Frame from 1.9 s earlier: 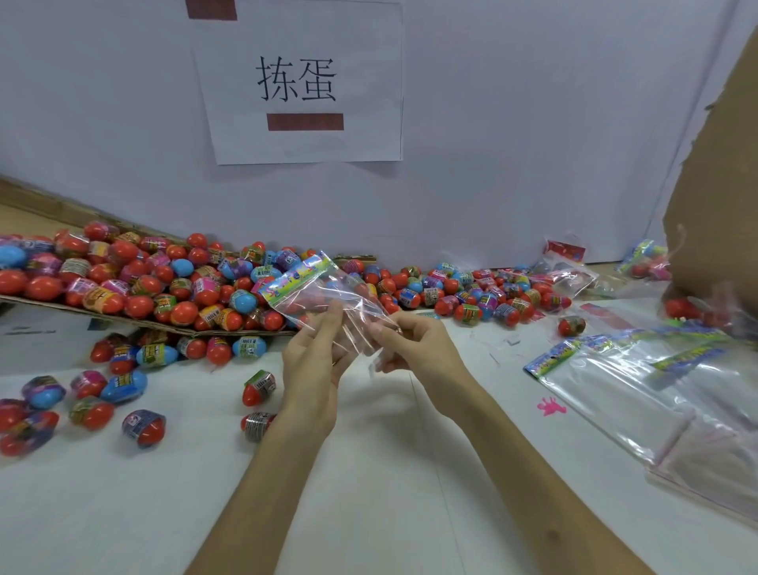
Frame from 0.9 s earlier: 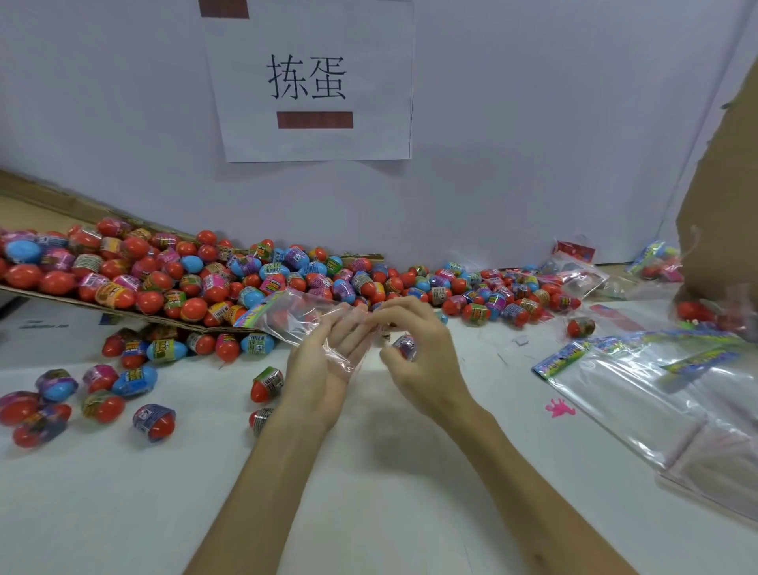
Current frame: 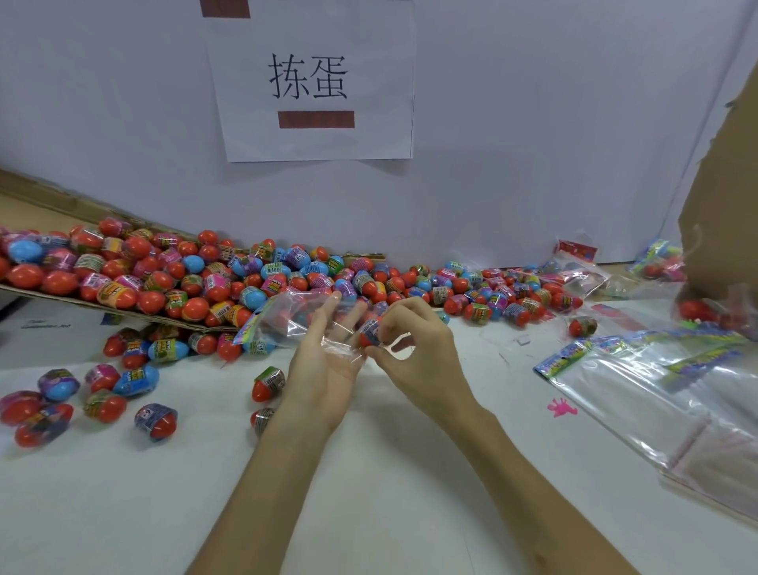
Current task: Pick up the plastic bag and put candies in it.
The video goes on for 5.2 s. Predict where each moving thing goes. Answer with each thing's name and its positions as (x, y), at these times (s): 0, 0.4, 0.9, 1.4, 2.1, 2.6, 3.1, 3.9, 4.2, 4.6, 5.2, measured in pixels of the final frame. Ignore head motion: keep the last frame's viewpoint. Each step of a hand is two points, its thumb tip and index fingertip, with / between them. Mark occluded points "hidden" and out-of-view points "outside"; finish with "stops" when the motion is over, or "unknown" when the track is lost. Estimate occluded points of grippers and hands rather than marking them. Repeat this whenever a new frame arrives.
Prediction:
clear plastic bag with colorful header: (302, 324) (304, 324) (324, 325) (290, 330) (301, 324) (315, 323) (326, 316) (297, 325) (296, 322) (301, 322) (303, 317)
red candy egg with blue wrapper: (371, 332) (343, 315) (339, 316) (296, 315) (312, 312) (328, 311) (339, 307) (304, 311) (306, 309) (310, 310) (312, 305)
blue candy egg with green wrapper: (439, 317) (439, 317) (439, 317) (439, 317) (429, 305) (365, 337) (364, 332) (325, 331) (325, 330) (330, 331) (332, 328)
left hand: (330, 306)/(341, 292) (325, 310)/(355, 304) (346, 317)/(378, 318) (311, 307)/(337, 305) (323, 308)/(346, 304) (339, 310)/(373, 311) (358, 309)/(390, 313) (325, 305)/(338, 305) (325, 305)/(336, 304) (330, 307)/(341, 308) (332, 302)/(341, 301)
right hand: (366, 347)/(380, 338) (378, 342)/(356, 321) (385, 350)/(351, 321) (385, 356)/(384, 315) (421, 313)/(438, 283) (369, 340)/(368, 321) (370, 339)/(371, 328) (437, 293)/(448, 272) (444, 315)/(452, 294) (456, 295)/(439, 294) (429, 279)/(426, 251)

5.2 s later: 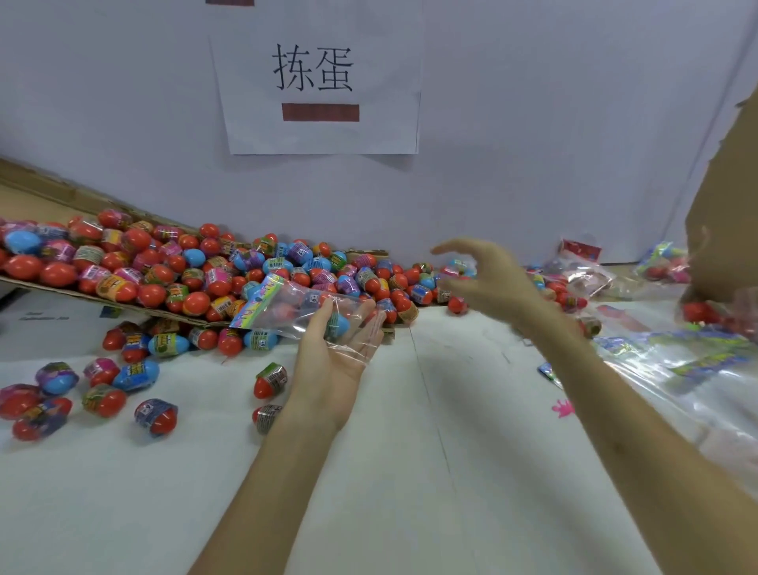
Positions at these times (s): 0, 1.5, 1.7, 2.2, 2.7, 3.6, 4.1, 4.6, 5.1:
clear plastic bag with colorful header: (306, 313) (316, 318) (324, 316) (321, 324) (314, 320) (310, 318) (314, 316) (363, 295) (424, 330)
red candy egg with blue wrapper: (315, 301) (321, 305) (325, 303) (311, 311) hidden hidden hidden hidden (405, 344)
blue candy egg with green wrapper: (336, 325) (344, 328) (352, 336) (336, 334) (317, 334) (280, 335) (291, 328) (323, 300) (438, 352)
red candy egg with purple-blue wrapper: hidden (367, 312) (364, 312) (346, 310) (345, 307) (326, 296) (294, 296) (361, 301) (423, 306)
red candy egg with orange wrapper: hidden (399, 323) (404, 328) (388, 317) (342, 335) (325, 322) (318, 316) (375, 294) (445, 320)
left hand: (336, 298)/(345, 297) (341, 299)/(370, 302) (359, 304)/(381, 303) (336, 300)/(360, 303) (324, 296)/(368, 302) (317, 294)/(359, 293) (332, 289)/(381, 302) (362, 289)/(389, 291) (405, 312)/(407, 297)
right hand: (434, 277)/(431, 248) (373, 322)/(379, 309) (375, 322)/(374, 302) (378, 305)/(386, 289) (361, 340)/(363, 328) (352, 338)/(353, 329) (345, 317)/(348, 346) (407, 290)/(405, 297) (446, 284)/(440, 288)

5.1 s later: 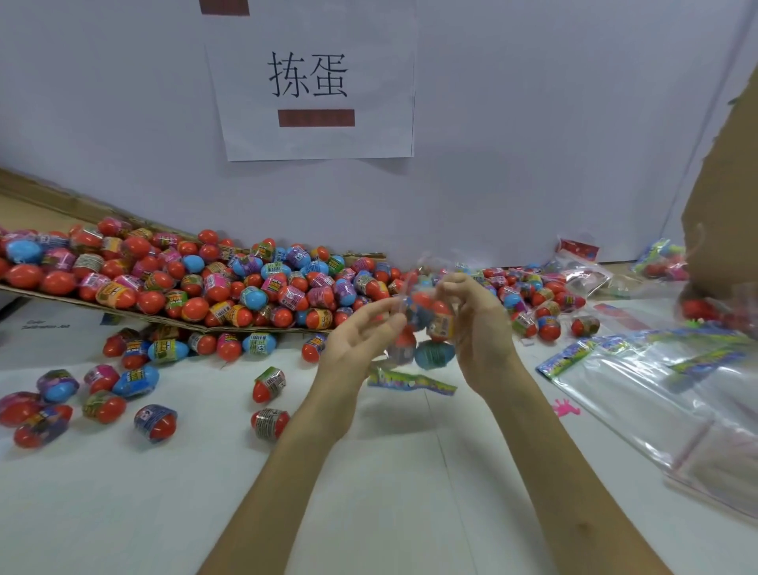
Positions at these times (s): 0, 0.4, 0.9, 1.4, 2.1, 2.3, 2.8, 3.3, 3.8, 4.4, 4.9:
clear plastic bag with colorful header: (420, 332) (392, 318) (379, 333) (378, 336) (396, 322) (395, 322) (373, 330) (374, 338) (372, 342) (333, 324) (346, 330)
red candy egg with blue wrapper: (402, 346) (384, 342) (370, 357) (365, 362) (378, 339) (381, 340) (359, 354) (361, 364) (359, 367) (328, 351) (341, 359)
blue candy egg with green wrapper: (435, 353) (412, 339) (396, 355) (396, 362) (415, 348) (416, 348) (391, 356) (394, 364) (392, 364) (358, 334) (372, 348)
red candy egg with purple-blue wrapper: (419, 308) (390, 309) (363, 320) (372, 331) (388, 309) (389, 308) (369, 324) (362, 331) (358, 333) (312, 322) (331, 327)
red candy egg with orange wrapper: (441, 321) (412, 306) (394, 322) (399, 333) (417, 322) (417, 322) (395, 330) (394, 334) (391, 333) (343, 306) (363, 317)
left hand: (401, 314)/(403, 299) (375, 308)/(380, 302) (380, 306)/(379, 298) (366, 309)/(379, 300) (401, 336)/(393, 313) (404, 334)/(394, 315) (359, 308)/(368, 303) (348, 299)/(362, 296) (335, 290)/(353, 291) (279, 293)/(295, 288) (301, 294)/(318, 290)
right hand: (441, 285)/(436, 290) (394, 295)/(400, 286) (385, 309)/(386, 306) (391, 301)/(397, 316) (414, 286)/(411, 297) (416, 286)/(413, 295) (388, 305)/(392, 305) (392, 300)/(392, 309) (397, 298)/(398, 306) (382, 319)/(382, 329) (381, 317)/(383, 332)

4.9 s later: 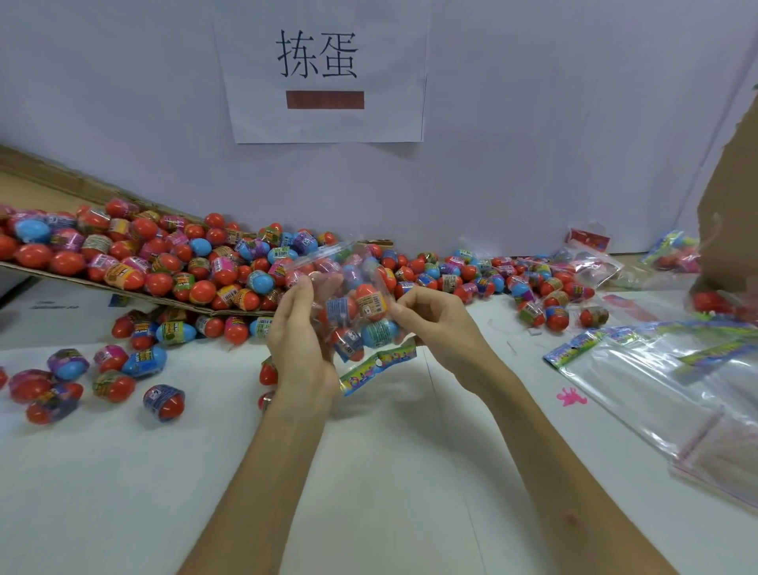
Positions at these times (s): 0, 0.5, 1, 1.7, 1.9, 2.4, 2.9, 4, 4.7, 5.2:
clear plastic bag with colorful header: (353, 315) (392, 350) (430, 331) (436, 340) (423, 356) (401, 356) (400, 361) (400, 373) (402, 376) (390, 360)
red candy egg with blue wrapper: (348, 344) (376, 375) (415, 341) (417, 346) (406, 371) (385, 378) (385, 381) (388, 391) (390, 391) (374, 380)
blue candy egg with green wrapper: (379, 333) (409, 380) (434, 356) (444, 365) (437, 383) (417, 388) (416, 389) (416, 396) (417, 399) (401, 387)
red candy egg with purple-blue wrapper: (339, 312) (385, 343) (441, 319) (439, 320) (419, 341) (395, 350) (397, 351) (401, 360) (403, 361) (388, 350)
red candy egg with orange wrapper: (371, 302) (415, 348) (459, 336) (464, 337) (448, 351) (425, 358) (421, 365) (420, 370) (422, 367) (409, 355)
left hand: (308, 278)/(326, 275) (378, 293)/(393, 296) (408, 314)/(407, 317) (395, 350)/(395, 350) (404, 304)/(396, 306) (373, 302)/(382, 302) (383, 302)/(392, 295) (389, 309)/(398, 295) (396, 311)/(403, 300) (372, 300)/(382, 298)
right hand: (388, 303)/(390, 318) (405, 286)/(423, 254) (450, 277)/(454, 272) (452, 281)/(457, 278) (421, 298)/(427, 293) (413, 291)/(421, 283) (394, 299)/(395, 292) (398, 304)/(398, 303) (408, 296)/(412, 297) (457, 277)/(455, 282)

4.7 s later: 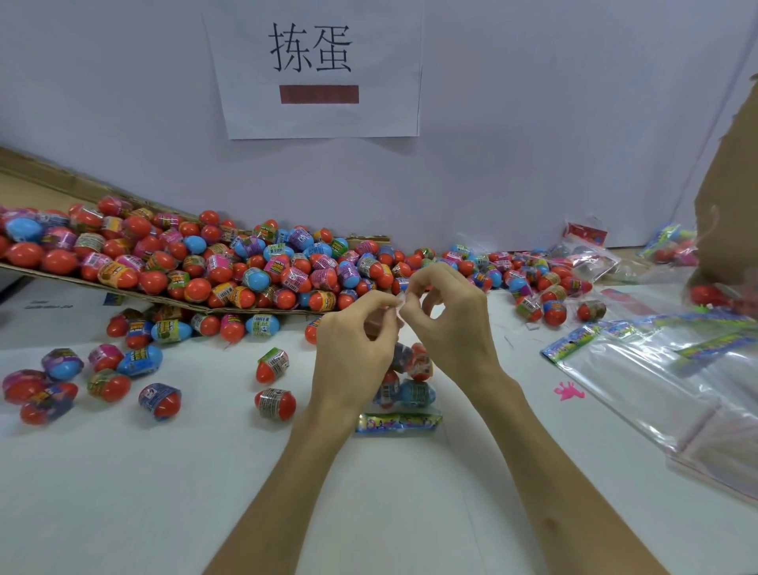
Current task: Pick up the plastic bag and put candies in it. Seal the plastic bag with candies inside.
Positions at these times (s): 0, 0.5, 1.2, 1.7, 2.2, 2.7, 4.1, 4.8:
clear plastic bag with colorful header: (399, 372) (388, 356) (364, 351) (369, 353) (373, 347) (395, 329) (384, 323) (380, 333)
red candy egg with blue wrapper: (387, 388) (371, 376) (351, 369) (353, 369) (355, 366) (381, 347) (368, 336) (364, 344)
blue candy egg with green wrapper: (415, 395) (398, 383) (378, 374) (382, 376) (387, 371) (411, 349) (401, 339) (397, 343)
red candy egg with purple-blue wrapper: (400, 357) (385, 346) (356, 339) (361, 341) (363, 336) (386, 316) (370, 299) (358, 325)
red candy egg with orange wrapper: (419, 363) (407, 351) (383, 344) (388, 346) (392, 340) (412, 320) (404, 309) (402, 319)
thin clear adhesive backing strip: hidden (432, 283) (451, 326) (446, 333) hidden hidden hidden hidden
left hand: (392, 307)/(400, 296) (368, 296)/(378, 294) (329, 295)/(340, 290) (335, 292)/(347, 290) (338, 290)/(346, 285) (363, 313)/(365, 304) (351, 285)/(365, 272) (358, 298)/(354, 303)
right hand: (405, 291)/(408, 293) (454, 272)/(452, 277) (478, 310)/(468, 306) (470, 292)/(475, 324) (402, 317)/(404, 320) (429, 300)/(427, 303) (411, 286)/(403, 282) (405, 297)/(408, 302)

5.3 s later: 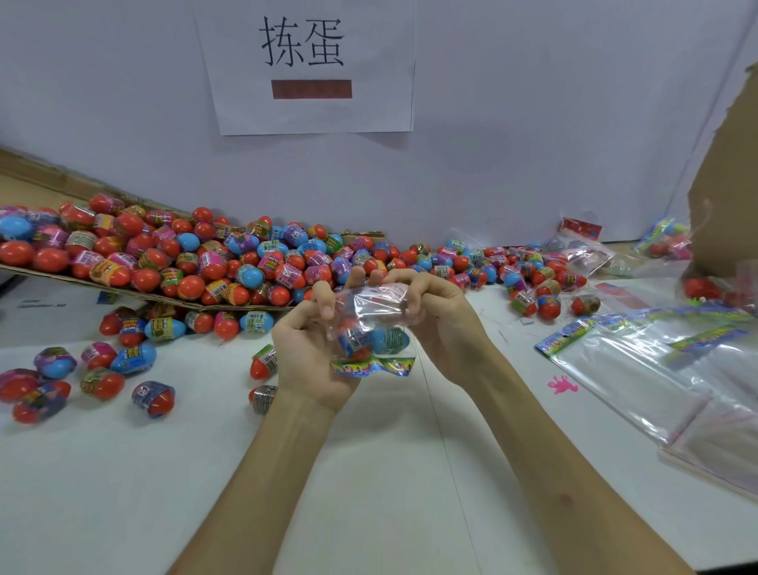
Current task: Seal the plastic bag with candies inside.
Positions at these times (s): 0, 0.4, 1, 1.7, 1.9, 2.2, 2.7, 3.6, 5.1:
clear plastic bag with colorful header: (372, 330) (370, 323) (358, 309) (345, 313) (347, 313) (353, 307) (367, 308) (381, 302) (386, 311)
red candy egg with blue wrapper: (354, 341) (348, 330) (331, 319) (331, 311) (333, 313) (339, 315) (354, 318) hidden (376, 317)
blue candy egg with green wrapper: (388, 340) (386, 329) (363, 315) (369, 320) (371, 320) (368, 315) (386, 315) (394, 310) (403, 319)
left hand: (338, 301)/(332, 316) (339, 296)/(331, 306) (332, 299)/(330, 281) (327, 308)/(317, 297) (326, 313)/(325, 289) (332, 312)/(328, 281) (343, 320)/(332, 287) (378, 296)/(372, 285) (372, 296)/(382, 279)
right hand: (401, 306)/(407, 310) (394, 303)/(404, 309) (396, 299)/(380, 293) (350, 327)/(346, 286) (348, 324)/(353, 296) (386, 276)/(378, 299) (389, 286)/(363, 307) (388, 278)/(388, 279) (418, 274)/(406, 265)

